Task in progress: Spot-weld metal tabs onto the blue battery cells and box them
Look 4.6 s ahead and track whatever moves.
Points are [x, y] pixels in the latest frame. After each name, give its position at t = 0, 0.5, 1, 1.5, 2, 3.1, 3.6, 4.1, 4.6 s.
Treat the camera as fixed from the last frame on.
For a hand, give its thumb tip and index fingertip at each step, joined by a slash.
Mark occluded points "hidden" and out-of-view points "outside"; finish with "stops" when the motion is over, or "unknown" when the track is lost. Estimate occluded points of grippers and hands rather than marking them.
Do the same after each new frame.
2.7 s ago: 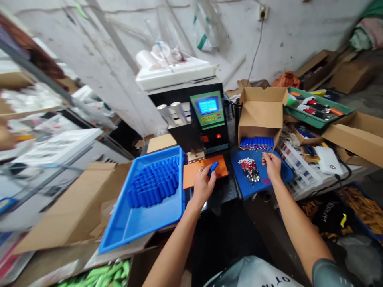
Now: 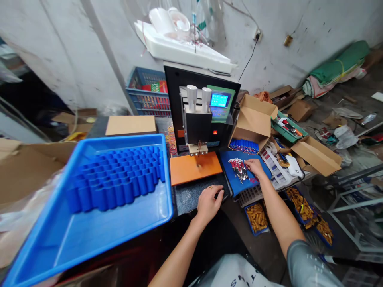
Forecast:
metal tab with wire lead: hidden [252, 161] [235, 161] [219, 174] [212, 185] [215, 186] [220, 184] [220, 167] [203, 157]
left hand: [222, 191]/[223, 188] [222, 191]/[223, 188] [231, 179]/[232, 177] [219, 177]/[218, 179] [213, 191]/[211, 193] [152, 196]/[153, 190] [200, 163]/[195, 166] [205, 163]/[199, 167] [204, 163]/[202, 159]
right hand: [243, 161]/[246, 165] [253, 153]/[255, 158] [238, 157]/[238, 162] [221, 166]/[218, 167] [213, 186]/[212, 187] [216, 182]/[215, 185] [221, 180]/[220, 183] [220, 163]/[220, 166] [204, 154]/[203, 156]

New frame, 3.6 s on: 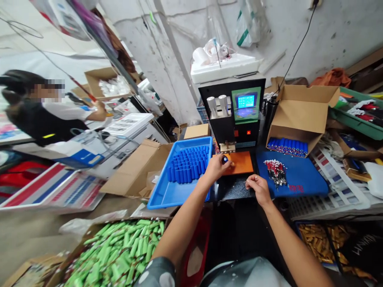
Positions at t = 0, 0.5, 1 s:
metal tab with wire lead: [247, 183] [248, 167] [234, 156]
left hand: [231, 161]/[227, 163] [235, 161]/[230, 164] [234, 161]/[234, 157]
right hand: [247, 179]/[248, 183] [248, 163]/[248, 166] [234, 153]/[234, 155]

